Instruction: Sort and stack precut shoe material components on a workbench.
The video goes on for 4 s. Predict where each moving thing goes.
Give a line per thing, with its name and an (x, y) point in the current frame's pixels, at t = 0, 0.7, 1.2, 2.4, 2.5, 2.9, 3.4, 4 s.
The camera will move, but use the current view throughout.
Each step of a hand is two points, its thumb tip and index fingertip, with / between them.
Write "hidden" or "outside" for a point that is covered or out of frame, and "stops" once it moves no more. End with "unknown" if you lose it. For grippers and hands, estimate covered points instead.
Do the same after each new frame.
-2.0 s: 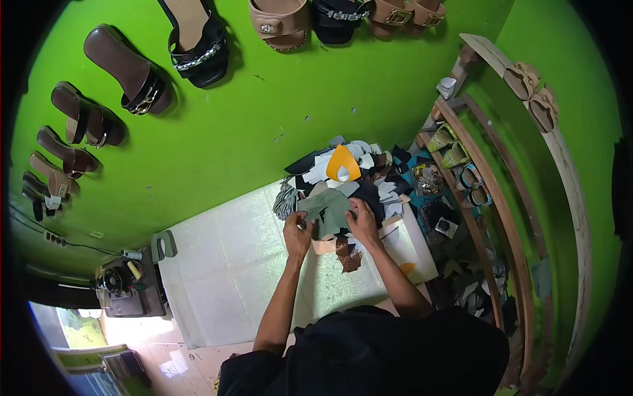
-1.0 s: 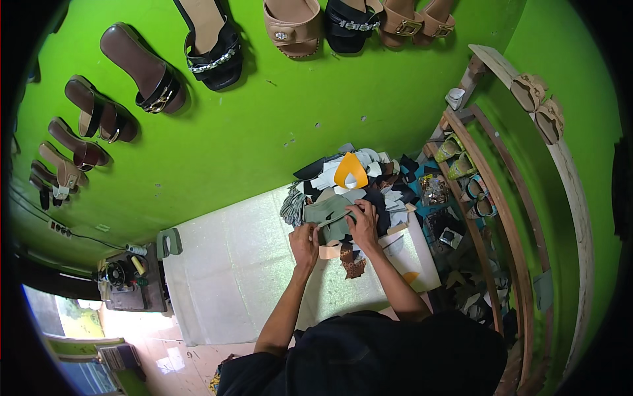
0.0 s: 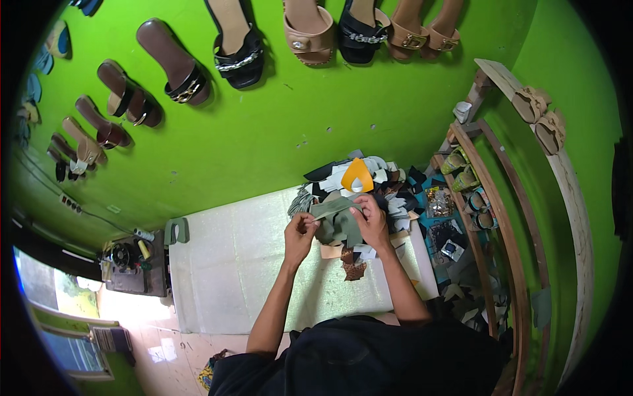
green U-shaped shoe upper piece: (332, 207) (241, 277) (176, 324) (145, 272) (145, 268) (152, 260) (164, 234) (180, 221)
left hand: (318, 223)/(314, 221) (234, 299)/(231, 294) (185, 345)/(178, 338) (151, 297)/(146, 282) (149, 291)/(144, 277) (152, 279)/(150, 264) (164, 254)/(164, 240) (178, 238)/(177, 224)
right hand: (352, 210)/(357, 206) (275, 290)/(261, 272) (203, 326)/(190, 321) (164, 290)/(156, 276) (164, 286)/(157, 272) (169, 279)/(166, 265) (178, 253)/(173, 238) (193, 236)/(190, 223)

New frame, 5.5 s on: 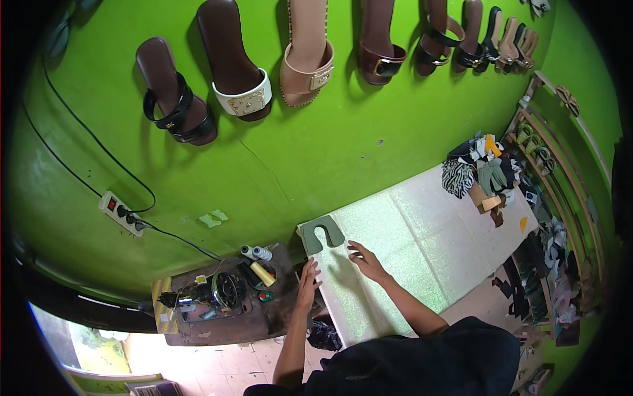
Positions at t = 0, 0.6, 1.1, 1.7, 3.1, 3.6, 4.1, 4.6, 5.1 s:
green U-shaped shoe upper piece: hidden (492, 170) (492, 170) (492, 170) (492, 170) (488, 170) (500, 162) (508, 165) (499, 192)
left hand: (314, 270)/(312, 261) (355, 294)/(360, 279) (455, 292)/(451, 281) (504, 253)/(499, 246) (476, 189)/(469, 184) (475, 186)/(471, 185) (489, 175)/(488, 173) (499, 168)/(496, 165) (483, 215)/(476, 214)
right hand: (350, 258)/(350, 243) (407, 287)/(406, 273) (486, 293)/(489, 278) (521, 266)/(522, 254) (495, 183)/(495, 173) (493, 181)/(494, 176) (497, 177)/(499, 164) (497, 181)/(493, 179) (494, 196)/(493, 191)

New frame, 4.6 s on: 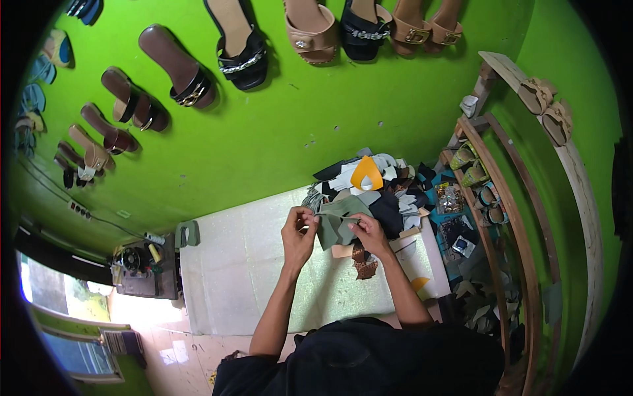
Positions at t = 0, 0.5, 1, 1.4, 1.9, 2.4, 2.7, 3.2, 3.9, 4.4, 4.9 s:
green U-shaped shoe upper piece: (336, 217) (283, 253) (207, 303) (178, 317) (163, 290) (160, 267) (165, 259) (177, 240) (193, 225) stops
left hand: (316, 219)/(310, 215) (268, 270)/(260, 265) (208, 320)/(205, 311) (190, 338)/(180, 323) (172, 314)/(164, 299) (167, 294)/(161, 278) (166, 282)/(163, 266) (176, 260)/(174, 246) (189, 242)/(188, 229) (188, 246)/(185, 228) (191, 248)/(189, 229)
right hand: (349, 228)/(348, 223) (310, 252)/(312, 245) (235, 305)/(229, 295) (206, 323)/(194, 310) (189, 301)/(177, 286) (183, 283)/(171, 268) (185, 279)/(178, 263) (191, 258)/(185, 242) (207, 240)/(202, 226) (203, 243)/(197, 226) (205, 247)/(199, 226)

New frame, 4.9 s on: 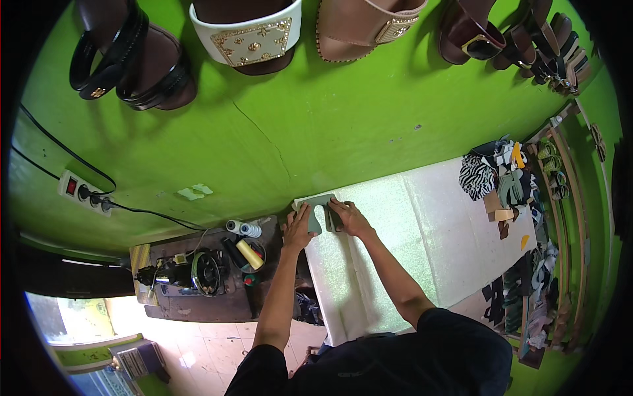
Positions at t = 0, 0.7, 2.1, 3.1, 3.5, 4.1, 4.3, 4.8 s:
green U-shaped shoe upper piece: hidden (510, 182) (510, 182) (510, 182) (510, 182) (509, 181) (516, 179) (531, 184)
left hand: (314, 236)/(310, 208) (321, 286)/(318, 270) (510, 270)/(505, 257) (502, 202)/(495, 196) (488, 198)/(482, 188) (491, 193)/(487, 187) (495, 193)/(494, 181) (510, 197)/(508, 192)
right hand: (339, 231)/(330, 203) (358, 281)/(368, 254) (517, 283)/(524, 269) (517, 208)/(519, 196) (510, 193)/(512, 184) (510, 190)/(512, 188) (514, 188)/(516, 186) (526, 189)/(526, 184)

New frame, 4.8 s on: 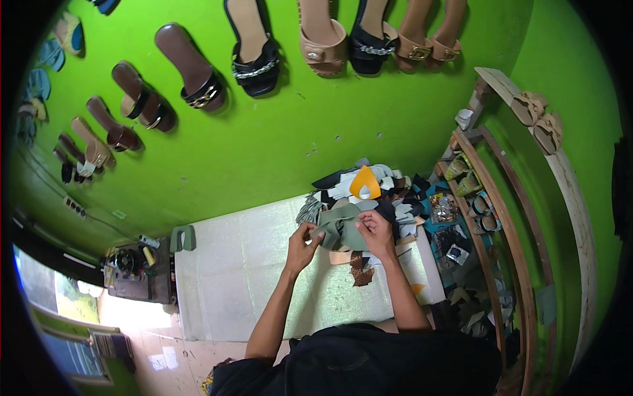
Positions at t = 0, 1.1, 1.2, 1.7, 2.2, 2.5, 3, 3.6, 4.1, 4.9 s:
green U-shaped shoe upper piece: (338, 219) (191, 310) (183, 315) (161, 299) (156, 267) (160, 255) (172, 236) (188, 228) stops
left hand: (321, 235)/(317, 229) (202, 332)/(192, 316) (194, 336)/(185, 320) (173, 324)/(163, 309) (161, 295)/(156, 279) (161, 280)/(160, 264) (171, 258)/(170, 243) (185, 247)/(184, 234) (185, 250)/(184, 233) (168, 259)/(169, 249)
right hand: (357, 225)/(360, 219) (232, 322)/(216, 302) (224, 327)/(206, 309) (194, 313)/(179, 296) (180, 287)/(171, 269) (182, 278)/(174, 259) (187, 257)/(182, 238) (201, 244)/(197, 229) (202, 246)/(196, 228) (185, 259)/(190, 243)

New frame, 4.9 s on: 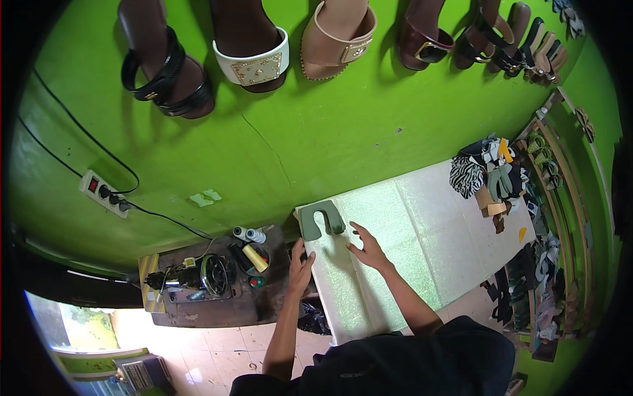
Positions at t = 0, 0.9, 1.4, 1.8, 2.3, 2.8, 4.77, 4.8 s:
green U-shaped shoe upper piece: (500, 172) (500, 172) (500, 172) (500, 172) (500, 172) (500, 172) (500, 189) (499, 193)
left hand: (312, 255)/(304, 240) (418, 287)/(416, 273) (493, 283)/(485, 272) (505, 261)/(497, 253) (504, 211)/(497, 206) (493, 187)/(485, 185) (500, 204)/(492, 198) (500, 208)/(492, 201)
right hand: (347, 247)/(351, 223) (454, 294)/(464, 276) (510, 296)/(516, 281) (519, 274)/(524, 261) (524, 226)/(526, 214) (512, 192)/(511, 182) (510, 190)/(509, 185) (508, 194)/(506, 190)

